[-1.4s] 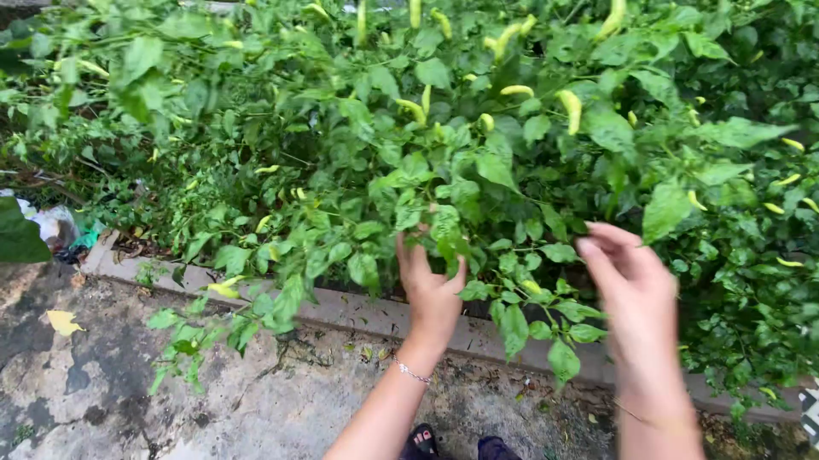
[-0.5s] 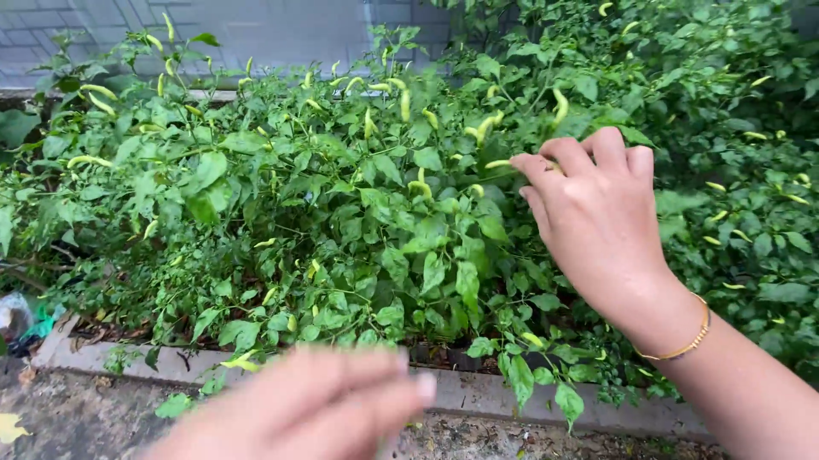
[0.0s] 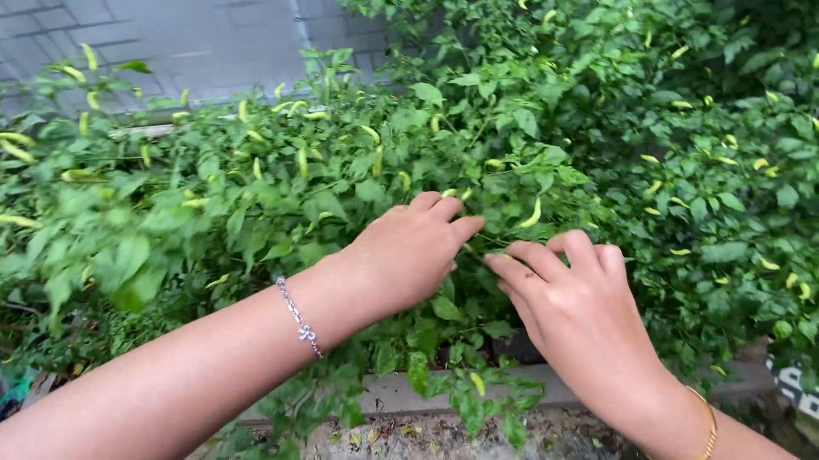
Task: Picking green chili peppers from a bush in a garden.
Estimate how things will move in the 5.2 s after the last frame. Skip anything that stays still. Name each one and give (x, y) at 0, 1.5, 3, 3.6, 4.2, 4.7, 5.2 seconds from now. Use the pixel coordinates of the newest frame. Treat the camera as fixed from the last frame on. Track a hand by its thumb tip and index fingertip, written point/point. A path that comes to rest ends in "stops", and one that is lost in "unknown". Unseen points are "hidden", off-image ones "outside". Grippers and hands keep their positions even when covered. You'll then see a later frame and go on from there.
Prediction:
left hand: (442, 256)/(473, 217) (607, 82)/(602, 27) (592, 205)/(585, 179) (577, 249)/(555, 225) (596, 249)/(560, 227) (614, 247)/(573, 216) (574, 306)/(553, 292)
right hand: (511, 287)/(496, 253) (636, 221)/(618, 207) (574, 204)/(566, 185) (595, 217)/(592, 209) (607, 230)/(597, 221) (614, 279)/(630, 253) (610, 263)/(612, 250)

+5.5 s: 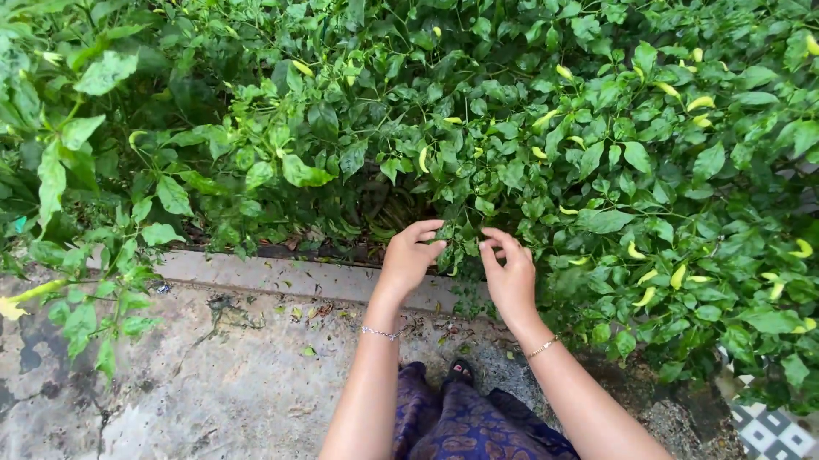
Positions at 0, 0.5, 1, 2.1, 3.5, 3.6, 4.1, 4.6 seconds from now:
chili branch with pale green peppers: (471, 141) (471, 141) (460, 128) (458, 144) stops
left hand: (441, 245)/(437, 223) (455, 240)/(453, 212) (480, 165)/(490, 148) (591, 284)/(616, 225) (459, 286)/(426, 264) (469, 284)/(445, 259) (461, 275)/(455, 274) (422, 270)/(431, 268)
right hand: (481, 248)/(482, 235) (511, 209)/(553, 176) (495, 223)/(507, 192) (539, 292)/(541, 267) (509, 329)/(509, 311) (496, 329)/(498, 312) (485, 313)/(490, 297) (469, 295)/(471, 278)

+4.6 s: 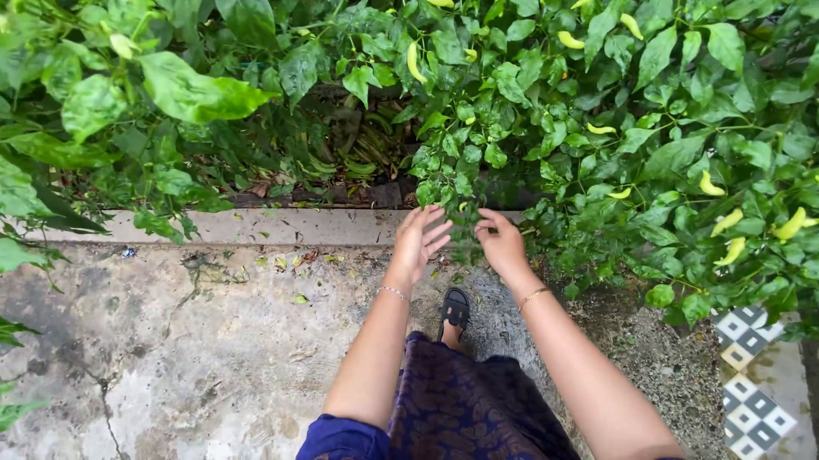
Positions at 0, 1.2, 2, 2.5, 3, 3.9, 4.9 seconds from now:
left hand: (426, 207)/(433, 205) (434, 224)/(439, 218) (664, 229)/(698, 201) (616, 146)/(624, 119) (817, 266)/outside (533, 188)/(528, 150) (369, 44)/(368, 12)
right hand: (477, 232)/(478, 213) (501, 216)/(520, 177) (738, 269)/(761, 226) (709, 270)/(708, 234) (761, 300)/(767, 273) (795, 303)/(798, 269) (430, 105)/(428, 45)

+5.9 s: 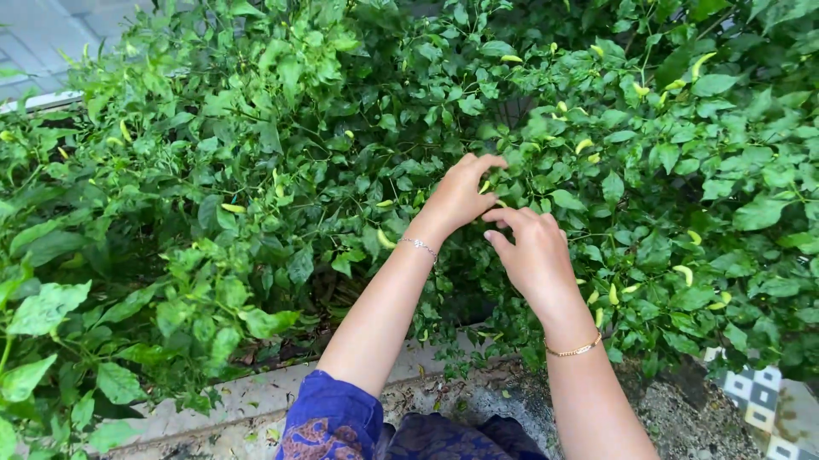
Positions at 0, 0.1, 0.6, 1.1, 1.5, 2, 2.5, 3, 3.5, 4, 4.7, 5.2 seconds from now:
leafy light-green chili branch: (301, 57) (301, 57) (301, 57) (301, 57) (301, 57) outside outside (324, 38) (216, 1) outside (8, 0) outside
left hand: (491, 198)/(505, 163) (483, 190)/(500, 169) (446, 198)/(440, 132) (379, 189)/(345, 131) (390, 197)/(360, 144) (371, 154)/(344, 117) (344, 125)/(334, 100) (373, 145)/(366, 109) (299, 118)/(292, 113) (230, 70)/(232, 75) (199, 73)/(198, 66) (296, 84)/(286, 76)
right hand: (493, 235)/(486, 223) (505, 234)/(498, 221) (489, 226)/(482, 213) (421, 176)/(416, 156) (377, 39)/(380, 15) (349, 5)/(355, 8) (355, 82)/(362, 72) (411, 137)/(400, 121) (435, 118)/(450, 95) (401, 55)/(417, 27) (381, 143)/(378, 133) (413, 167)/(412, 162)

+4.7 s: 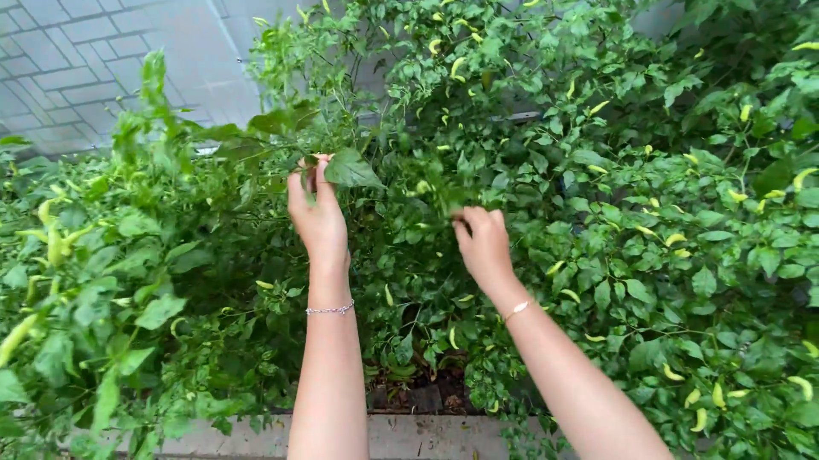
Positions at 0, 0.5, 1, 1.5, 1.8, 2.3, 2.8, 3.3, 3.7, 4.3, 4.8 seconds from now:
leafy light-green chili branch: (243, 141) (378, 117) (415, 134) (415, 134) (415, 134) hidden hidden hidden hidden hidden hidden
chili branch with pale green peppers: (476, 317) (476, 317) (476, 317) (476, 317) (476, 317) (476, 317) (476, 317) (476, 317) (425, 300) (460, 317) (476, 294)
left hand: (321, 166)/(320, 160) (393, 176)/(384, 169) (459, 245)/(463, 223) (394, 279)/(392, 255) (388, 287)/(376, 264) (401, 295)/(381, 268) (408, 315)/(402, 290) (421, 287)/(426, 265) (429, 286)/(435, 269) (451, 382)/(457, 364) (482, 322)/(456, 291)
right hand: (455, 226)/(453, 216) (483, 250)/(481, 245) (485, 239)/(481, 229) (501, 210)/(505, 207) (495, 209)/(499, 197) (443, 296)/(442, 266) (453, 318)/(458, 293) (465, 305)/(456, 287) (462, 307)/(455, 289) (502, 385)/(483, 372) (496, 358)/(501, 327)

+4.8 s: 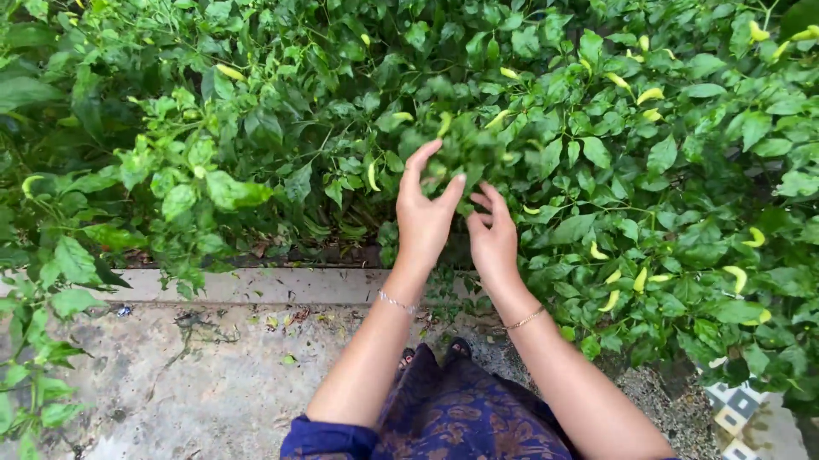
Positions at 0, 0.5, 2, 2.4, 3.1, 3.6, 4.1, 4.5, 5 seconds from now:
chili branch with pale green peppers: (461, 141) (474, 78) (442, 106) (449, 85) (494, 43) (491, 65) (494, 71) (499, 65) (503, 64)
left hand: (463, 174)/(438, 135) (488, 106)/(472, 52) (449, 142)/(439, 125) (465, 122)/(452, 102) (513, 105)/(504, 57) (501, 109)/(501, 69) (503, 115)/(502, 72) (510, 107)/(507, 66) (514, 110)/(509, 67)
right hand: (472, 218)/(483, 187) (487, 147)/(482, 128) (492, 173)/(508, 140) (450, 237)/(449, 207) (501, 190)/(504, 189) (474, 207)/(491, 190) (513, 206)/(512, 189) (453, 198)/(459, 188) (483, 207)/(486, 200)

